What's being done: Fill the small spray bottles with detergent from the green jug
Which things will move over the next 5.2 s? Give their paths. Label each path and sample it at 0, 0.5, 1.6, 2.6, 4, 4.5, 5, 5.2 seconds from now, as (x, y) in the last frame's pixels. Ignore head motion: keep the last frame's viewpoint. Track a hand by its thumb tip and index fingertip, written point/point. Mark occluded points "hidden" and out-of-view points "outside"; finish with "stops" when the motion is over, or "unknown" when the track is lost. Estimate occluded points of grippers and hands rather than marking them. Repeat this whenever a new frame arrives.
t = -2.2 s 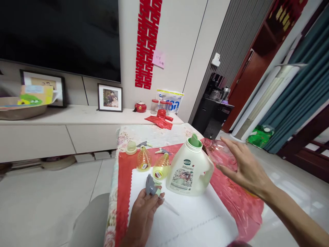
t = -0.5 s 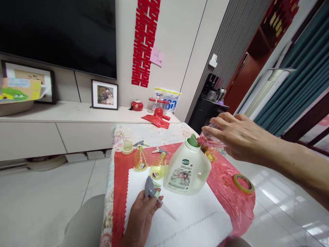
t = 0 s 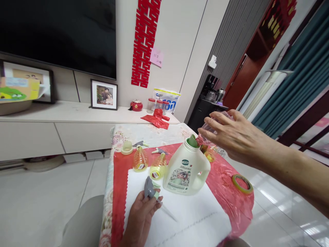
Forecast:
pink translucent bottle: (212, 130) (231, 155) (179, 209) (147, 191) (151, 176) (148, 177) (148, 177) (145, 176)
grey spray head with green trigger: (150, 189) (144, 184) (159, 179) (147, 156) (149, 154) (146, 156) stops
yellow-green translucent bottle: (209, 156) (209, 156) (209, 156) (209, 156) (209, 156) (213, 157) (218, 158) (230, 176)
grey spray head with peach trigger: hidden hidden (216, 145) (216, 145) (216, 145) (222, 147) (229, 149) (246, 160)
left hand: (157, 195)/(154, 189) (151, 190)/(146, 186) (169, 188)/(164, 182) (148, 161)/(148, 161) (148, 184)/(144, 167) (149, 187)/(140, 170) stops
right hand: (220, 135)/(203, 134) (229, 165)/(221, 138) (176, 224)/(181, 187) (144, 203)/(156, 175) (214, 164)/(220, 162) unknown

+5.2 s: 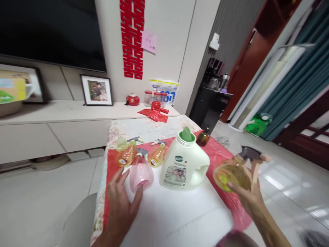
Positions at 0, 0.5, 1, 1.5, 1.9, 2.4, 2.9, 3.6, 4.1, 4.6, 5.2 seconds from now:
yellow-green translucent bottle: (231, 176) outside outside (214, 240) (230, 161) (211, 141) (210, 138) (207, 135) (203, 127) (214, 137) (199, 211)
grey spray head with peach trigger: (251, 155) (225, 209) (199, 219) (109, 166) (132, 187) (138, 196) (137, 196) (136, 197) (135, 197) (134, 194) (112, 173)
left hand: (142, 186)/(131, 170) (219, 224)/(225, 206) (217, 236)/(200, 204) (130, 177)/(139, 165) (148, 190)/(146, 181) (155, 199)/(154, 188) (156, 200)/(154, 191) (155, 202)/(153, 190) (155, 201)/(153, 189) (150, 195)/(150, 186) (130, 175)/(131, 171)
right hand: (227, 180)/(231, 161) outside/(191, 205) unknown

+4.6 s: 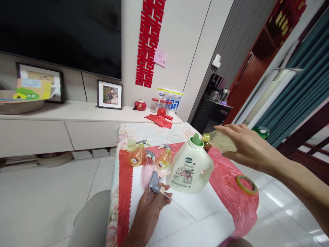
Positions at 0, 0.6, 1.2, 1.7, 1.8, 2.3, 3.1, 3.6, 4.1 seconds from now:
yellow-green translucent bottle: (221, 141) (206, 203) (185, 209) (180, 214) (180, 213) (177, 212) (160, 193) (160, 187) (161, 184)
grey spray head with peach trigger: (155, 183) (142, 162) (163, 176) (157, 171) (159, 171) (164, 177) (158, 155) (159, 152) (156, 157)
left hand: (164, 188)/(161, 182) (152, 168)/(150, 166) (173, 187)/(172, 182) (166, 180)/(165, 173) (167, 181)/(165, 174) (172, 189)/(172, 183) (160, 161)/(161, 165) (157, 163)/(160, 159) (153, 177)/(155, 167)
right hand: (224, 148)/(215, 129) (209, 216)/(201, 182) (183, 225)/(182, 186) (182, 224)/(180, 190) (181, 222)/(180, 189) (177, 224)/(179, 189) (156, 209)/(170, 178) (157, 201)/(171, 174) (162, 195)/(173, 177)

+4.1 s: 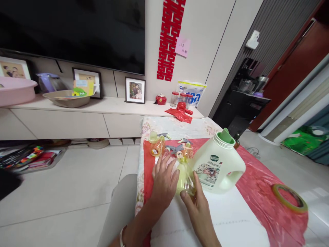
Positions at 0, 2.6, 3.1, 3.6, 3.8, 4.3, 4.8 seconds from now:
yellow-green translucent bottle: (185, 178) (182, 170) stops
dark green bottle: hidden (245, 244) (230, 239) (272, 187) (270, 157) (253, 143) (250, 140)
dark green pump head with tube: hidden (250, 205) (222, 176) (184, 165) (191, 177) (195, 187) (195, 187)
left hand: (175, 170)/(176, 160) (246, 220)/(253, 201) (239, 187)/(224, 170) (185, 165)/(181, 163) (190, 177)/(188, 171) (194, 188)/(194, 181) (195, 188)/(196, 182)
right hand: (184, 189)/(194, 173) (257, 246)/(231, 202) outside/(227, 199) (276, 203)/(270, 159) (263, 167)/(264, 134) (254, 153)/(244, 126) (261, 148)/(241, 125)

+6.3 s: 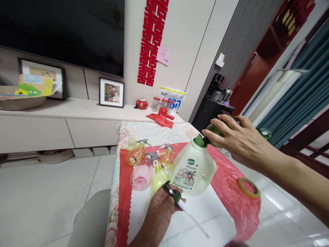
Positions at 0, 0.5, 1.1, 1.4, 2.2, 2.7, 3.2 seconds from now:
dark green bottle: (218, 132) (218, 131) (218, 130) (221, 138) (209, 206) (194, 213) (188, 224)
dark green pump head with tube: (174, 195) (174, 195) (174, 194) (173, 194) (159, 172) (180, 186) (180, 188)
left hand: (173, 196)/(174, 189) (173, 196)/(174, 190) (173, 197)/(175, 190) (172, 196)/(174, 189) (161, 173)/(157, 166) (187, 196)/(183, 185) (181, 199)/(182, 186)
right hand: (227, 136)/(205, 131) (223, 136)/(204, 132) (222, 136)/(204, 132) (229, 141)/(210, 130) (210, 221)/(204, 184) (191, 230)/(193, 186) (183, 239)/(187, 191)

